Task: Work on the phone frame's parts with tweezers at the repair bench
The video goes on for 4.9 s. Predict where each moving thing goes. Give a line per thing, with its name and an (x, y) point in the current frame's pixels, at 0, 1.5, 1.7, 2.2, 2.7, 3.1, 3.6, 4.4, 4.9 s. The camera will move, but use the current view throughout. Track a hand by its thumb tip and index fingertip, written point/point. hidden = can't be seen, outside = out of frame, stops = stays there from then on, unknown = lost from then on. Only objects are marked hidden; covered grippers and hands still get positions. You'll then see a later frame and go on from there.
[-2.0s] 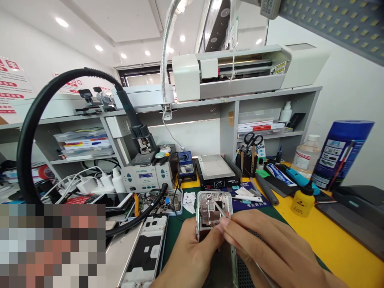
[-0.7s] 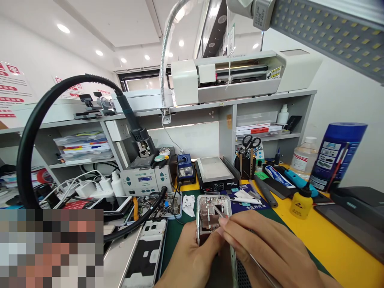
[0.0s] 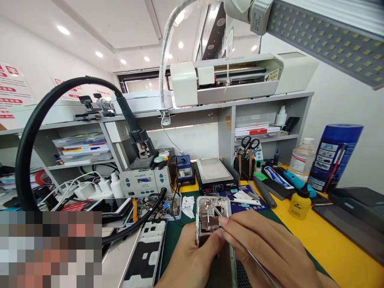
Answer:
silver phone frame: (214, 247) (212, 246) (213, 247) (213, 247) (214, 248) (213, 250) (210, 253) (189, 228) (190, 229)
long metal tweezers: (237, 240) (269, 233) (269, 231) (270, 240) (274, 210) (265, 192) (249, 186) (246, 194) (245, 194)
left hand: (227, 226)/(224, 241) (220, 223)/(220, 224) (223, 225)/(220, 225) (225, 226)/(217, 222) (224, 227)/(223, 227) (221, 225)/(224, 229) (216, 222)/(220, 224) (196, 205)/(198, 209) (197, 206)/(200, 207)
right hand: (235, 237)/(223, 229) (254, 220)/(237, 219) (254, 218)/(238, 220) (252, 228)/(237, 223) (253, 205)/(243, 210) (251, 187)/(239, 191) (242, 177)/(236, 183) (235, 196)/(236, 196) (234, 198)/(235, 197)

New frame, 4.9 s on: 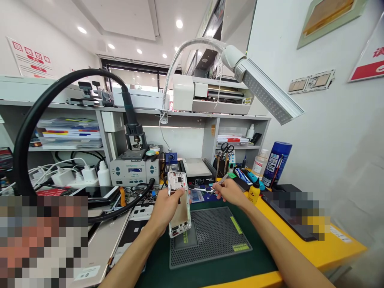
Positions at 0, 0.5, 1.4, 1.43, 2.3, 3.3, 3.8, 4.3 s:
silver phone frame: (179, 204) (181, 207) (190, 213) (189, 213) (195, 214) (196, 215) stops
long metal tweezers: (220, 185) (220, 182) (225, 178) (226, 176) (232, 201) stops
left hand: (187, 187)/(187, 190) (188, 189)/(192, 193) (196, 194)/(206, 202) (196, 194)/(206, 202) (197, 211)/(211, 205) (198, 213)/(206, 203) (199, 216)/(207, 205) (198, 218)/(208, 207)
right hand: (211, 188)/(212, 188) (211, 187)/(213, 187) (214, 173)/(211, 182) (215, 172)/(212, 181) (221, 200)/(216, 195) stops

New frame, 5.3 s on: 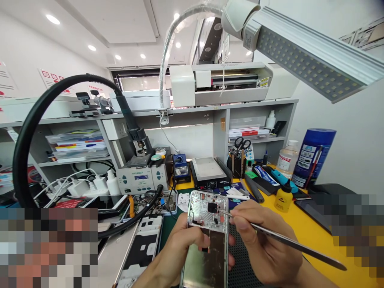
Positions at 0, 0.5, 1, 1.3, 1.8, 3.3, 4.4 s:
long metal tweezers: (259, 229) (258, 233) (260, 233) (259, 229) (257, 233) (254, 233) (252, 233)
left hand: (209, 246)/(227, 228) (207, 241)/(213, 226) (206, 244)/(209, 223) (206, 243)/(209, 221) (205, 244)/(209, 223) (205, 244)/(205, 223) (206, 244)/(204, 225)

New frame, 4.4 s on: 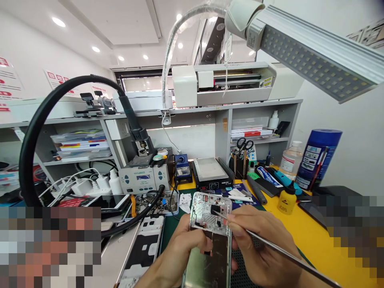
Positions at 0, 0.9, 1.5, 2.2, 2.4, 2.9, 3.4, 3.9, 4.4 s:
left hand: (207, 245)/(206, 226) (208, 248)/(214, 225) (208, 248)/(212, 229) (208, 247)/(220, 239) (209, 248)/(222, 244) (207, 248)/(207, 225) (205, 246)/(207, 225) (206, 246)/(209, 229) (208, 248)/(211, 227)

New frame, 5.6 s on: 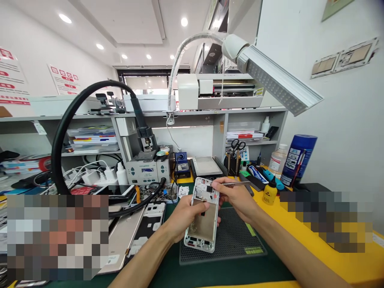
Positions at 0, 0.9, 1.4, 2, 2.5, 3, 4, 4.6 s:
silver phone frame: (203, 214) (206, 220) (209, 222) stops
long metal tweezers: (231, 184) (234, 188) (231, 189) (230, 189) (230, 190) (233, 193) stops
left hand: (212, 203)/(217, 204) (215, 208)/(218, 213) (216, 221)/(212, 218) (207, 219)/(212, 219) (210, 222)/(215, 217) (211, 221)/(219, 210) (217, 228)/(222, 216) (213, 216)/(215, 224)
right hand: (212, 182)/(211, 186) (213, 185)/(211, 189) (211, 186)/(209, 189) (208, 187)/(208, 191) stops

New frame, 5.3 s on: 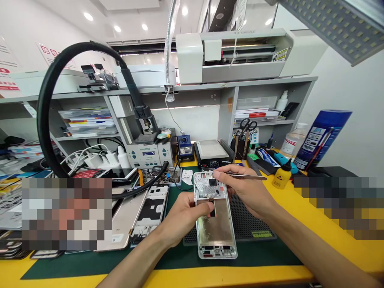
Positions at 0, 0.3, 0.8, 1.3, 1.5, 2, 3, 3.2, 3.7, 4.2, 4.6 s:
silver phone frame: (214, 214) (212, 212) (207, 205) (204, 199) (203, 198) (201, 189) (208, 196) (200, 189) stops
long metal tweezers: (242, 176) (240, 178) (238, 180) (229, 187) (228, 187) (232, 184) (254, 176) (245, 208) (228, 219) (224, 220) (219, 219)
left hand: (219, 205)/(222, 206) (216, 203)/(217, 206) (208, 194)/(209, 199) (209, 191)/(206, 208) (209, 190)/(214, 196) (200, 182)/(204, 186) (189, 180)/(209, 183) (181, 175)/(199, 174) (179, 175)/(195, 173) stops
right hand: (214, 172)/(213, 174) (212, 173)/(211, 175) (212, 176)/(208, 176) (204, 184)/(202, 183) (204, 186)/(202, 182) (208, 182)/(207, 174) (232, 159)/(228, 157) (215, 191)/(218, 187) (207, 210)/(208, 209) (207, 209)/(206, 212) (207, 211)/(205, 212)

